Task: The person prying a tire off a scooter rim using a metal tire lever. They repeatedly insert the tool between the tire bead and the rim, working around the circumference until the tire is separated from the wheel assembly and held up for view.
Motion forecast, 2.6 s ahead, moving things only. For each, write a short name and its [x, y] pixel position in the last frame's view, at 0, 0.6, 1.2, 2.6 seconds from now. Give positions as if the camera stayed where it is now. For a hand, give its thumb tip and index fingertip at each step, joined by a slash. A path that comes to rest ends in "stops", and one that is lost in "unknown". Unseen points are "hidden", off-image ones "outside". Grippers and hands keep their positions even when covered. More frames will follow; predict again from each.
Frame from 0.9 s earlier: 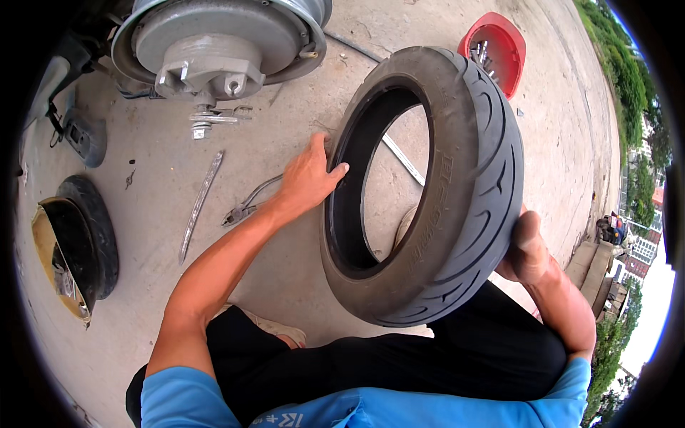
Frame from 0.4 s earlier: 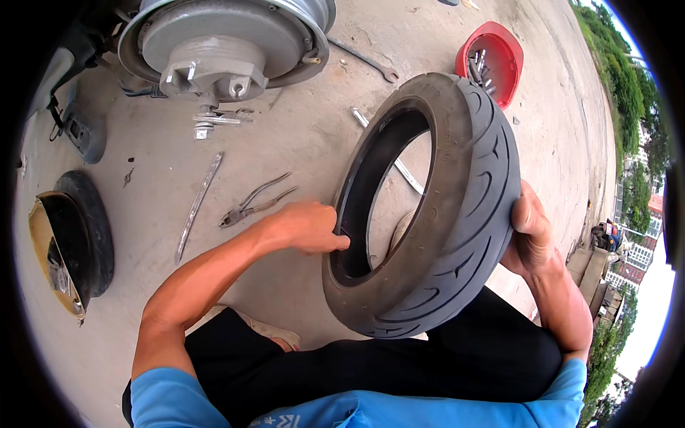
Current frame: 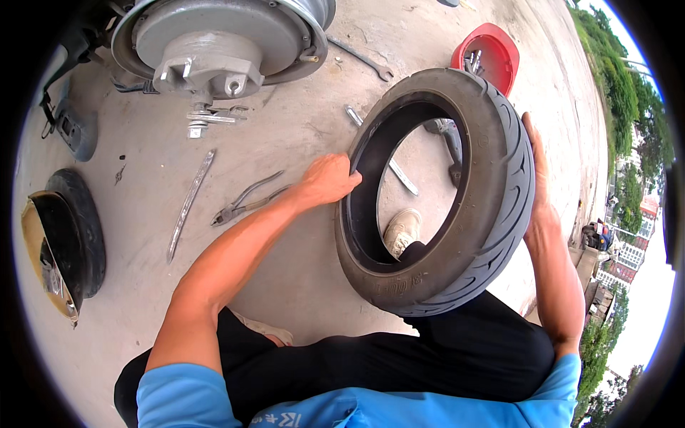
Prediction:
black rubber scooter tire: [433, 193] [408, 221] [259, 327] [77, 348]
left hand: [359, 175]/[336, 173] [346, 180]/[329, 170] [295, 380]/[311, 283] [148, 313]/[146, 307]
right hand: [528, 117]/[487, 117] [514, 200]/[458, 177] [391, 213]/[329, 187] [309, 271]/[312, 260]

